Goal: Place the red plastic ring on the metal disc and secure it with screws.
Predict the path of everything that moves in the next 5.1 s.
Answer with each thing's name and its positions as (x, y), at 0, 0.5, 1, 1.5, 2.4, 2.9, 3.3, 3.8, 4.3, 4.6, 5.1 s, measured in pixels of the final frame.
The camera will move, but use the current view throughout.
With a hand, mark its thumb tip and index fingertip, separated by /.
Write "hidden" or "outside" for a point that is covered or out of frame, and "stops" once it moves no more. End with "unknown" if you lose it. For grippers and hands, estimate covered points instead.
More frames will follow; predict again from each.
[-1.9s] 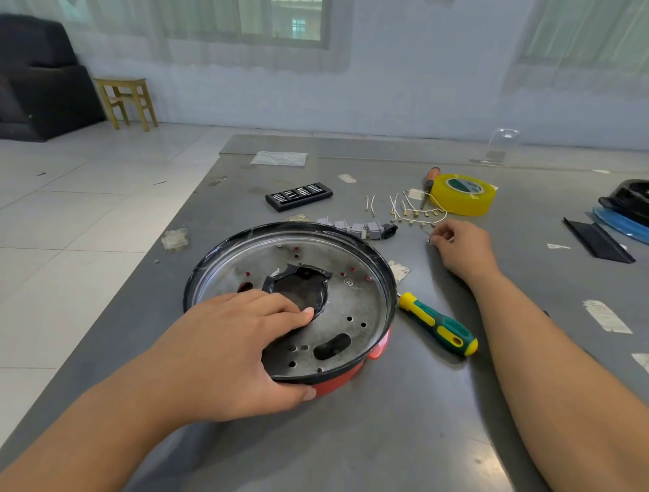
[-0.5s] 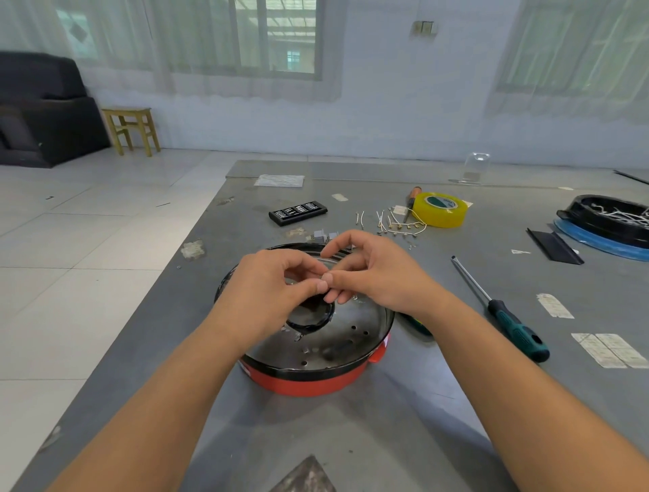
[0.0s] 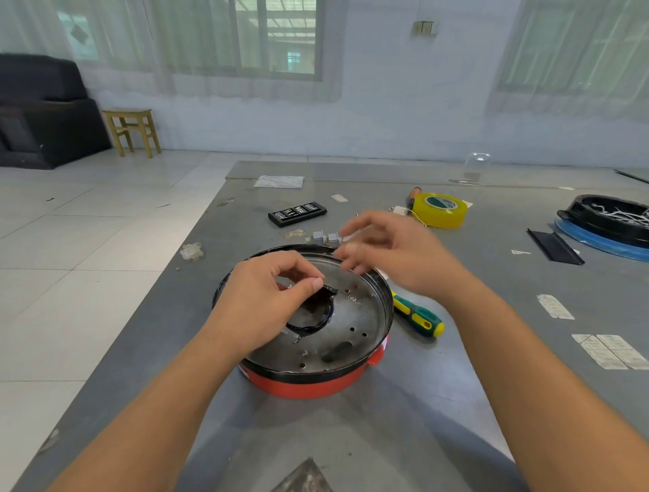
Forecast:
green and yellow screwdriver: (408, 310) (410, 313) (404, 256) (372, 269) (367, 268) (367, 261) (369, 265) (378, 255) (367, 234) (369, 235) (369, 225)
small metal screw: hidden hidden hidden (287, 250) (280, 247) (278, 251) (279, 256) hidden hidden hidden (322, 320)
left hand: (318, 280)/(321, 280) (313, 278)/(320, 277) (304, 269)/(306, 264) (272, 252)/(275, 246) (274, 250)/(280, 246) (272, 252)/(279, 252) (277, 253)/(283, 254) (291, 272)/(283, 273) (316, 291)/(299, 291) (329, 292)/(318, 291) (293, 319)/(296, 328)
right hand: (345, 251)/(342, 237) (391, 310)/(397, 296) (392, 255)/(398, 246) (369, 273)/(355, 262) (363, 273)/(347, 256) (362, 267)/(347, 248) (359, 265)/(344, 252) (383, 237)/(374, 220) (374, 214)/(378, 214) (371, 214)/(378, 205) (369, 201)/(387, 176)

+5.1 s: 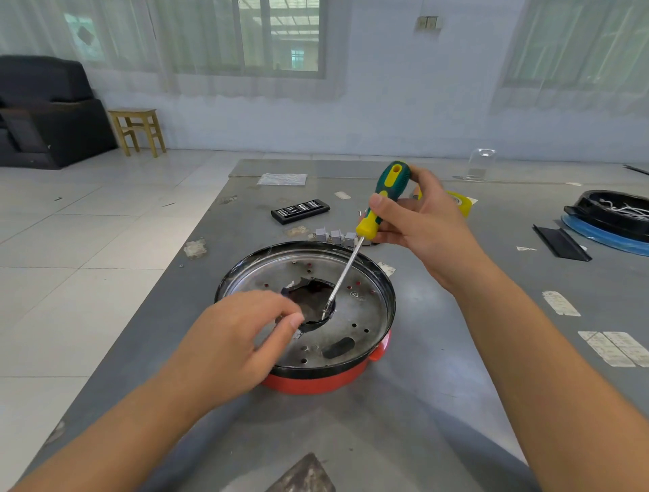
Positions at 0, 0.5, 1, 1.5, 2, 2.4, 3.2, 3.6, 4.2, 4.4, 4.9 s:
metal disc with red plastic ring: (305, 313) (306, 309) (301, 306) (294, 301) stops
green and yellow screwdriver: (370, 220) (338, 237) (338, 246) (339, 245) (342, 242) (340, 244) (333, 255) (331, 258) (336, 259) stops
small metal screw: (323, 315) (308, 341) (318, 340) (320, 339) (322, 337) (320, 338) (318, 340) (323, 340) stops
left hand: (294, 314)/(298, 323) (300, 378)/(292, 351) (302, 370)/(295, 351) (299, 363)/(290, 345) (301, 356)/(291, 335) (301, 356)/(291, 336) (303, 357)/(289, 341) (302, 358)/(291, 343) (304, 359)/(292, 346) (303, 359)/(291, 346) (302, 363)/(289, 353)
right hand: (370, 196)/(389, 171) (333, 214)/(356, 162) (331, 226)/(348, 160) (333, 226)/(349, 163) (336, 224)/(352, 160) (332, 227)/(347, 162) (311, 246)/(341, 182) (319, 225)/(312, 173) (345, 198)/(309, 188) (313, 210)/(334, 214) (323, 181)/(316, 197)

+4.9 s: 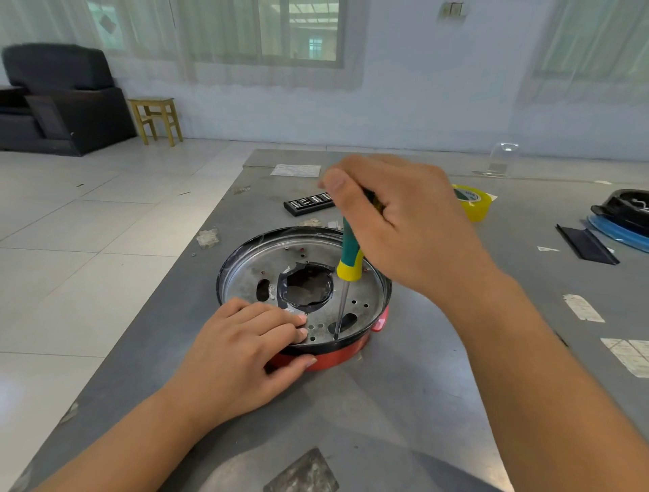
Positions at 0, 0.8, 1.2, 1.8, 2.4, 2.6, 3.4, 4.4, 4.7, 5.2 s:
metal disc with red plastic ring: (304, 294) (318, 317) stops
green and yellow screwdriver: (352, 256) (357, 308) hidden (340, 311) (326, 309) hidden hidden hidden hidden hidden
small metal screw: (336, 338) (336, 383) (328, 389) stops
left hand: (310, 357)/(297, 347) (324, 389)/(333, 315) (326, 404)/(339, 312) (327, 404)/(340, 316) (329, 399)/(338, 318) (330, 409)/(341, 318) (327, 406)/(342, 312) stops
right hand: (337, 172)/(329, 189) (306, 232)/(305, 224) (311, 237)/(301, 218) (306, 209)/(289, 204) (324, 226)/(277, 187) (298, 228)/(317, 230) (349, 215)/(298, 202) (314, 237)/(312, 245) (344, 236)/(301, 207) (340, 255)/(328, 233)

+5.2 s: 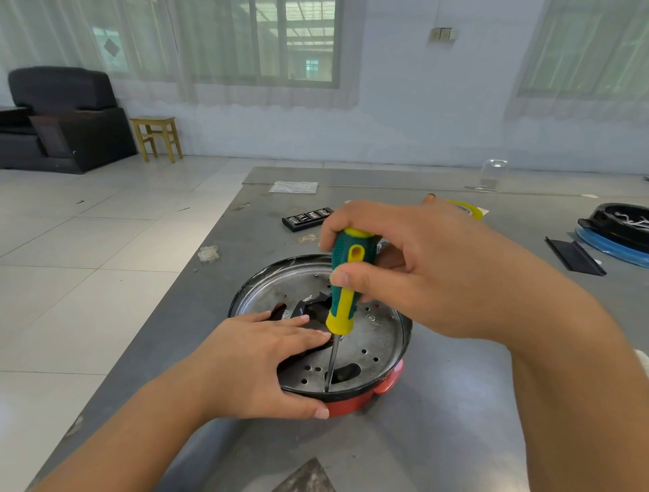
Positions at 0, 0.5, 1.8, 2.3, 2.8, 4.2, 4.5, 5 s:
metal disc with red plastic ring: (320, 330) (320, 329) (306, 316) (302, 302) (320, 255) (302, 237) (303, 236) (285, 232)
green and yellow screwdriver: (343, 308) (342, 304) (411, 316) stops
left hand: (327, 411)/(337, 326) (325, 412)/(336, 326) (354, 383)/(341, 346) (340, 369)/(341, 349) (287, 327)/(293, 283) (310, 297)/(284, 282) (310, 290)/(283, 280) (293, 289)/(273, 280)
right hand: (335, 270)/(324, 250) (327, 258)/(324, 239) (412, 330)/(406, 306) (414, 295)/(405, 296) (363, 313)/(360, 296) (340, 291)/(340, 278) (341, 292)/(339, 285) (397, 245)/(394, 258)

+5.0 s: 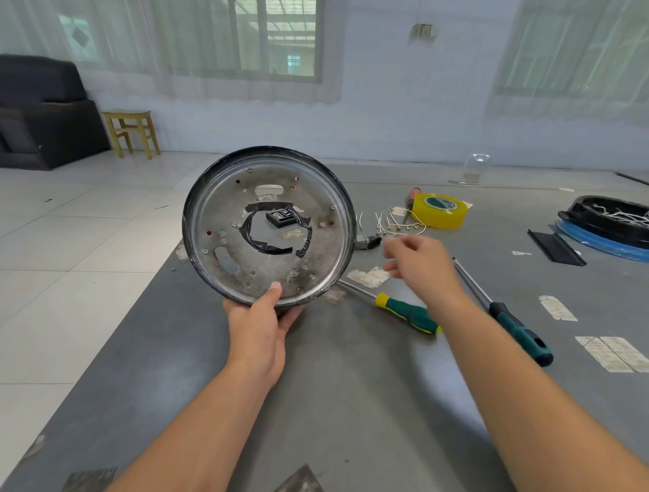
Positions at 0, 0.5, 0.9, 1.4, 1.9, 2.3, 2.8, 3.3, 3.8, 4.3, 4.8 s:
metal disc with red plastic ring: (270, 227) (281, 226) (281, 224) (284, 228) (293, 230) (298, 232) (301, 232) (307, 233) (305, 232) (288, 229) (244, 225)
green and yellow screwdriver: (396, 307) (396, 307) (396, 307) (396, 307) (396, 307) (396, 307) (396, 307) (396, 307) (396, 307) (396, 307) (385, 296)
small metal screw: hidden hidden (407, 246) (330, 263) (308, 291) (304, 300) (304, 302) (308, 298) (307, 297) (297, 298) (259, 291)
left hand: (280, 287)/(258, 278) (283, 283)/(260, 266) (284, 282)/(260, 265) (280, 285)/(254, 271) (283, 285)/(258, 272) (284, 285)/(260, 270) (285, 284)/(263, 271) (288, 284)/(266, 271) (285, 283)/(263, 270) (275, 283)/(251, 272) (235, 277)/(210, 268)
right hand: (387, 239)/(384, 252) (409, 250)/(415, 243) (409, 243)/(409, 244) (340, 266)/(334, 261) (312, 293)/(308, 287) (310, 296)/(305, 295) (305, 297)/(303, 297) (304, 299)/(310, 292) (306, 295)/(315, 293) (355, 286)/(351, 276) (375, 293)/(387, 296)

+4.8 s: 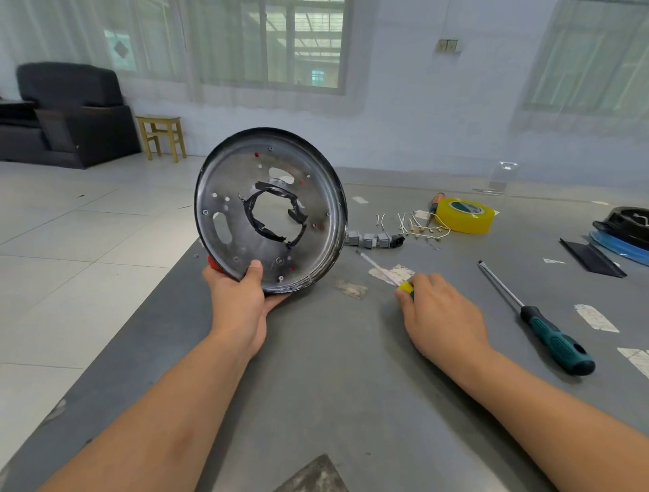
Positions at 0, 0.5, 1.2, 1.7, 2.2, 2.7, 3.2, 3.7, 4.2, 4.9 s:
metal disc with red plastic ring: (271, 211) (283, 210) (288, 210) (290, 210) (296, 211) (296, 210) (274, 211) (270, 213) (268, 213) (265, 213)
green and yellow screwdriver: (411, 290) (363, 320) (358, 320) (347, 316) (346, 319) (352, 326) (346, 311) (350, 295) (347, 284) (344, 288)
left hand: (258, 262)/(235, 251) (264, 260)/(242, 245) (268, 262)/(246, 243) (268, 261)/(248, 242) (271, 258)/(253, 240) (273, 256)/(252, 238) (260, 259)/(237, 242) (257, 260)/(235, 247) stops
right hand: (399, 287)/(412, 292) (351, 316)/(352, 309) (345, 316)/(346, 308) (343, 320)/(346, 309) (335, 309)/(337, 310) (340, 302)/(340, 334) (356, 304)/(342, 303) (356, 289)/(380, 287) (368, 291)/(367, 266) (367, 298)/(377, 282)

